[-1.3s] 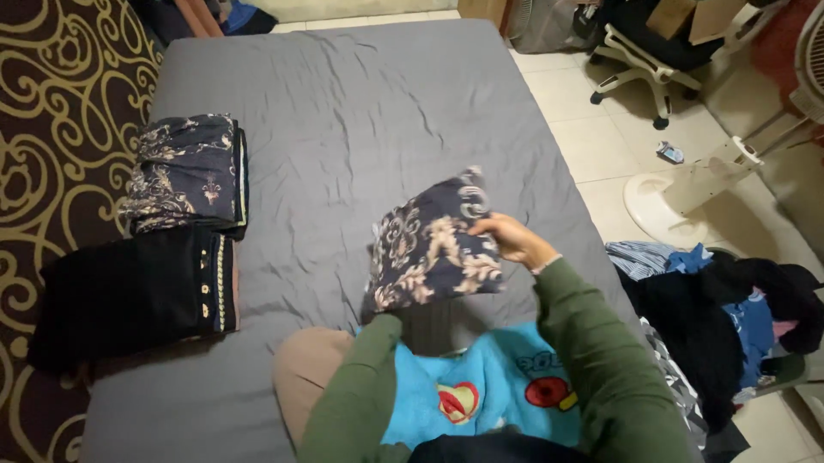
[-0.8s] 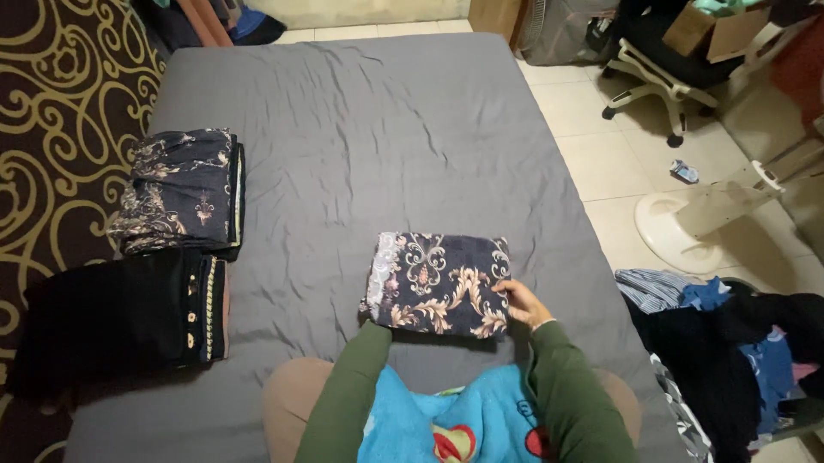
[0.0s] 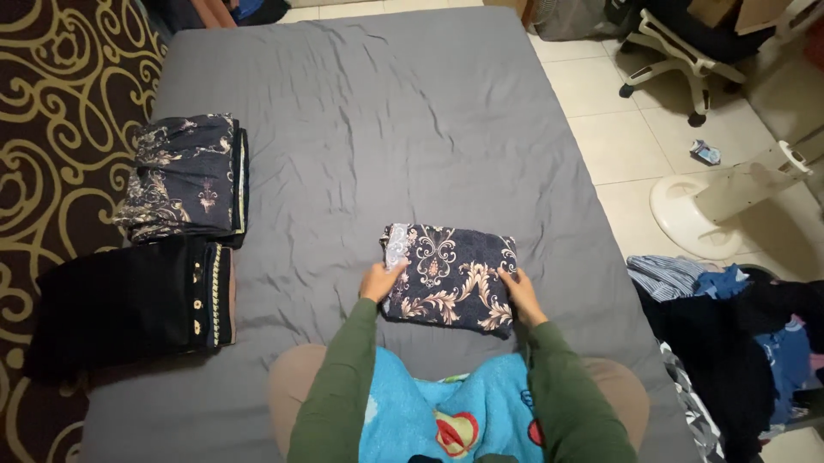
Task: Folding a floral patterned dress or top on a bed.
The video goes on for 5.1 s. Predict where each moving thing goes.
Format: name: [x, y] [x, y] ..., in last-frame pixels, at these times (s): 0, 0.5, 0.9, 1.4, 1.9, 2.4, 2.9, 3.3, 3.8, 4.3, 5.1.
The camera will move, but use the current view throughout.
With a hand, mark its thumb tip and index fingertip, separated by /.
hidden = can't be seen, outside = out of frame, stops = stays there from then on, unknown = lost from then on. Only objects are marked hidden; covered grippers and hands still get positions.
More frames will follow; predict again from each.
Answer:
folded navy floral garment with white lace trim: [449, 277] [448, 270] [434, 271] [232, 277] [136, 290] [145, 287] [160, 289] [105, 311] stops
left hand: [403, 262]/[389, 268] [410, 264]/[413, 263] [384, 254]/[391, 252] [180, 273]/[198, 266] [78, 294]/[79, 287] [86, 298]/[84, 288] [80, 309]/[44, 296] [182, 256]/[172, 232] [165, 265]/[161, 246] [108, 287]/[99, 269] [188, 268]/[172, 252]
right hand: [500, 269]/[499, 267] [499, 264]/[499, 263] [491, 255]/[487, 247] [318, 250]/[315, 228] [211, 267]/[216, 245] [222, 269]/[228, 241] [249, 258]/[250, 244] [214, 255]/[197, 234] [207, 272]/[204, 248] [207, 284]/[217, 243] [361, 270]/[362, 238]

